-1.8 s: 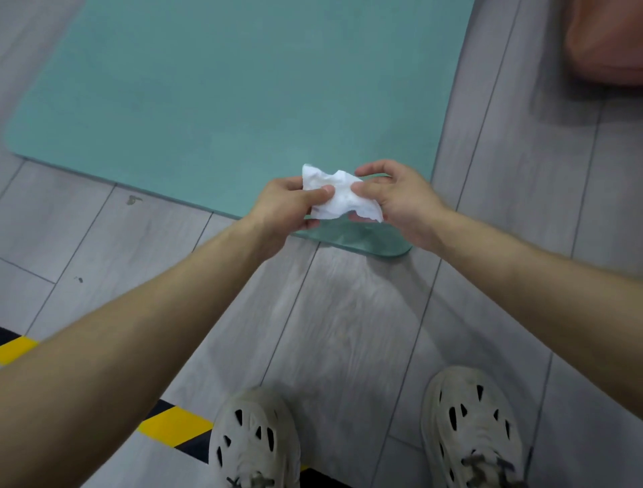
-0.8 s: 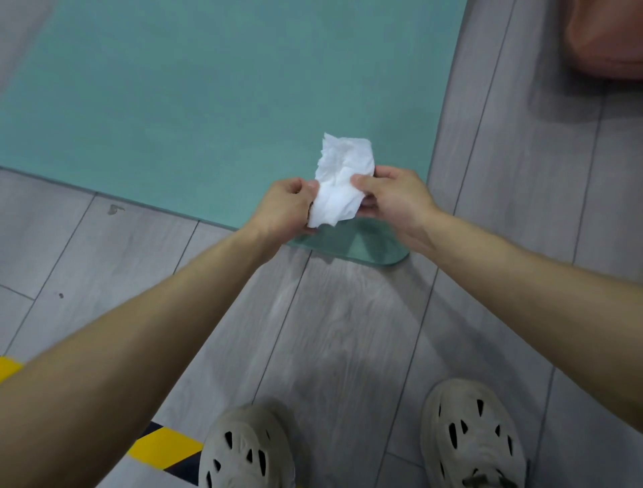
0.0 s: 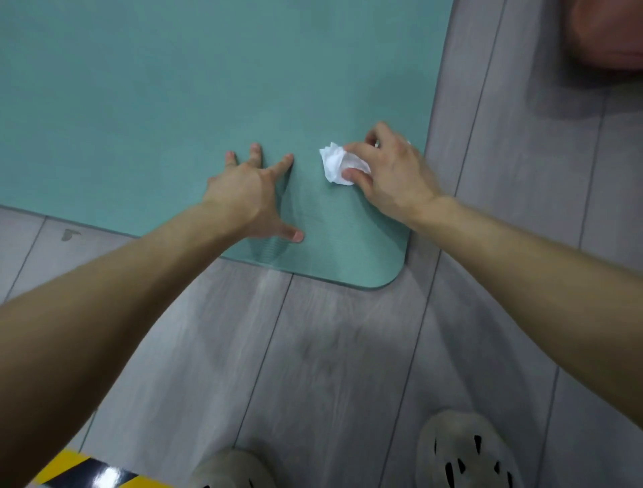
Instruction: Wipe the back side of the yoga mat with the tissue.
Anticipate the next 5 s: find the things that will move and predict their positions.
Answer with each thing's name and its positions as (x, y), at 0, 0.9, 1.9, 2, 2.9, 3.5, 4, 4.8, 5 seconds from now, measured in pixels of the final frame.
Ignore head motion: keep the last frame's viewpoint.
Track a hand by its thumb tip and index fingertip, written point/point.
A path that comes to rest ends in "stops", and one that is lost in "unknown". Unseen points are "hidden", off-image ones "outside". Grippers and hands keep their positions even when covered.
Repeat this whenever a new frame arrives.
white tissue: (342, 164) (327, 199) (283, 243) (304, 147) (351, 258) (335, 236) (255, 223) (249, 163) (237, 159)
left hand: (306, 240)/(289, 151) (309, 240)/(293, 151) (274, 246)/(273, 145) (274, 250)/(271, 145) (267, 253)/(271, 157) (276, 250)/(274, 156) (201, 157)/(185, 128) (196, 159)/(189, 130) (194, 163)/(189, 133)
right hand: (347, 169)/(351, 151) (338, 199)/(334, 192) (292, 239)/(283, 230) (306, 142)/(316, 144) (367, 258)/(355, 245) (352, 235)/(328, 229) (275, 222)/(266, 218) (263, 179)/(260, 150) (244, 190)/(231, 150)

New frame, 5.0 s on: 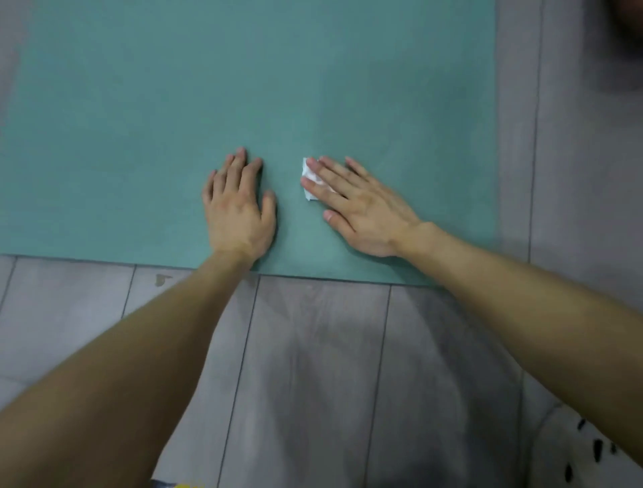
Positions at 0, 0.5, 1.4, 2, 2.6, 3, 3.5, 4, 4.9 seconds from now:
white tissue: (313, 179) (418, 105) (358, 104) (373, 146) (266, 219) (389, 211) (345, 136) (309, 125) (205, 143)
left hand: (265, 189)/(253, 160) (253, 202)/(246, 166) (236, 206)/(231, 171) (204, 194)/(198, 163) (196, 197)/(194, 168) (194, 198)/(196, 170) (159, 195)/(159, 173) (137, 197)/(127, 172) (95, 197)/(89, 170)
right hand: (325, 209)/(306, 171) (400, 136)/(423, 105) (349, 127)/(364, 90) (340, 175)/(378, 144) (235, 261)/(275, 216) (335, 219)/(397, 200) (296, 161)/(352, 131) (269, 156)/(313, 119) (198, 182)/(213, 136)

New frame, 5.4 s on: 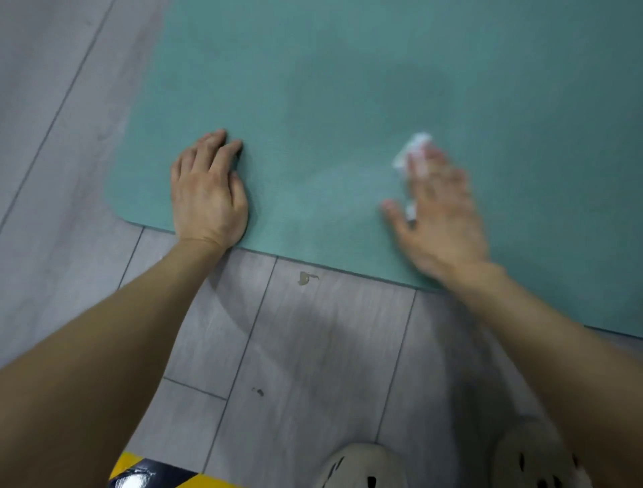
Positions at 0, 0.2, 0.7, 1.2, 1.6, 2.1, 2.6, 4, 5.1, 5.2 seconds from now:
white tissue: (413, 156) (370, 189) (349, 220) (342, 146) (435, 114) (362, 108) (339, 115) (192, 157) (178, 173) (192, 185)
left hand: (230, 172)/(231, 142) (228, 177)/(229, 147) (235, 180)/(234, 149) (213, 164)/(202, 132) (193, 166)/(189, 142) (200, 224)/(185, 153) (203, 222)/(193, 149) (150, 227)/(166, 160) (149, 219)/(158, 160) (148, 223)/(158, 163)
right hand: (386, 198)/(413, 153) (327, 229)/(376, 184) (310, 262)/(353, 215) (305, 189)/(348, 141) (396, 140)/(437, 107) (336, 141)/(364, 100) (315, 158)/(341, 113) (179, 212)/(194, 155) (149, 222)/(186, 169) (181, 229)/(200, 178)

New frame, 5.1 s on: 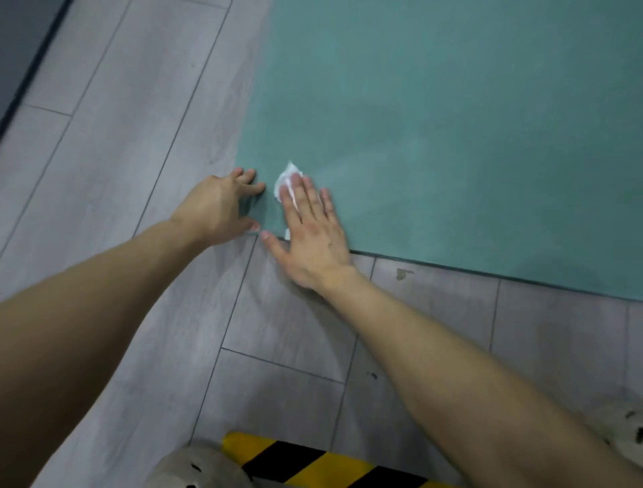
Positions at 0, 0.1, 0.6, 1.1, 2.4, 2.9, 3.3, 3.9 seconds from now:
white tissue: (288, 186) (302, 195) (282, 207) (281, 197) (358, 107) (234, 193) (243, 120) (226, 181)
left hand: (261, 226)/(265, 176) (259, 230)/(263, 179) (259, 230)/(260, 181) (251, 234)/(258, 179) (261, 242)/(232, 190) (264, 231)/(224, 213) (261, 230)/(221, 216) (253, 229)/(222, 216)
right hand: (267, 228)/(291, 183) (295, 233)/(306, 190) (272, 251)/(286, 202) (259, 239)/(276, 197) (327, 135)/(355, 104) (257, 221)/(239, 187) (245, 156)/(244, 117) (245, 207)/(225, 167)

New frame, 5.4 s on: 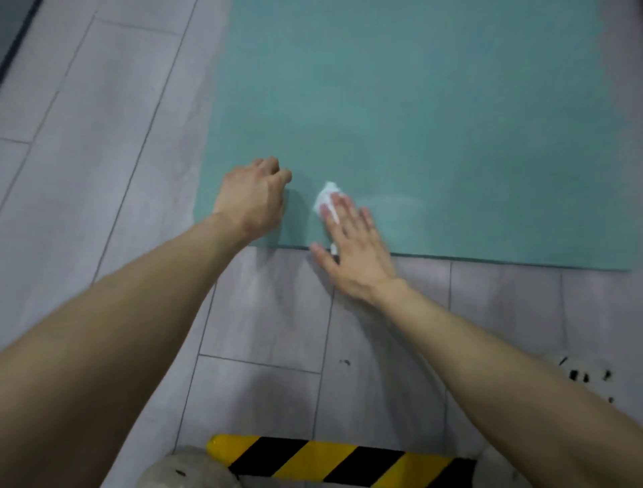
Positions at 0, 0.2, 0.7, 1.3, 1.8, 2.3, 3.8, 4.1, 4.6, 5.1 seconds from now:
white tissue: (330, 203) (382, 180) (527, 142) (522, 141) (545, 114) (565, 134) (531, 97) (594, 63) (595, 72) (586, 68)
left hand: (276, 196)/(281, 183) (319, 181)/(330, 171) (466, 206)/(455, 169) (500, 188)/(501, 109) (485, 180)/(501, 105) (486, 179)/(506, 101) (491, 178)/(513, 98) (488, 176)/(513, 95) (492, 176)/(514, 95) (502, 176)/(489, 92)
right hand: (313, 245)/(324, 204) (381, 214)/(377, 180) (546, 169)/(515, 137) (517, 175)/(516, 143) (534, 146)/(537, 117) (556, 163)/(563, 138) (536, 100)/(529, 97) (602, 58)/(589, 65) (600, 76)/(585, 78) (588, 73)/(574, 77)

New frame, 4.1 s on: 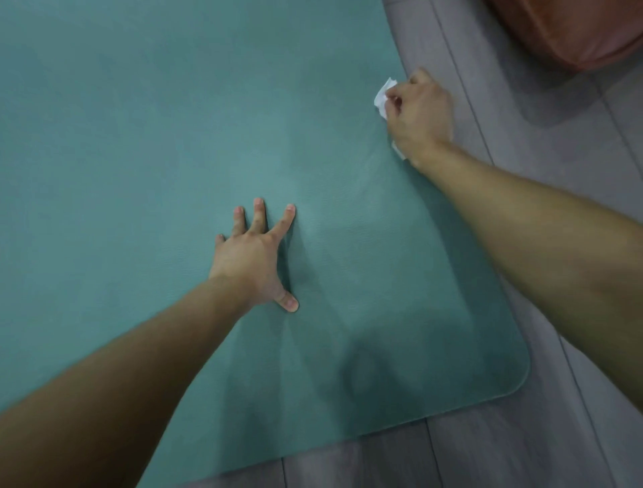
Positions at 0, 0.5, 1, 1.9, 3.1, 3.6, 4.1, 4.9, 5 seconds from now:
white tissue: (387, 102) (391, 113) (377, 114) (283, 162) (189, 254) (175, 272) (164, 250) (204, 158) (119, 230)
left hand: (302, 310)/(293, 195) (304, 311)/(294, 196) (309, 314)/(266, 201) (262, 323)/(223, 218) (162, 271)/(156, 239) (164, 270)/(154, 237) (164, 264)/(157, 235) (86, 319)/(71, 285) (85, 317)/(71, 284)
right hand: (388, 96)/(386, 102) (395, 120)/(387, 119) (380, 122)/(374, 125) (279, 164)/(281, 165) (199, 258)/(192, 252) (188, 270)/(179, 270) (164, 257)/(166, 251) (202, 160)/(212, 161) (114, 233)/(123, 227)

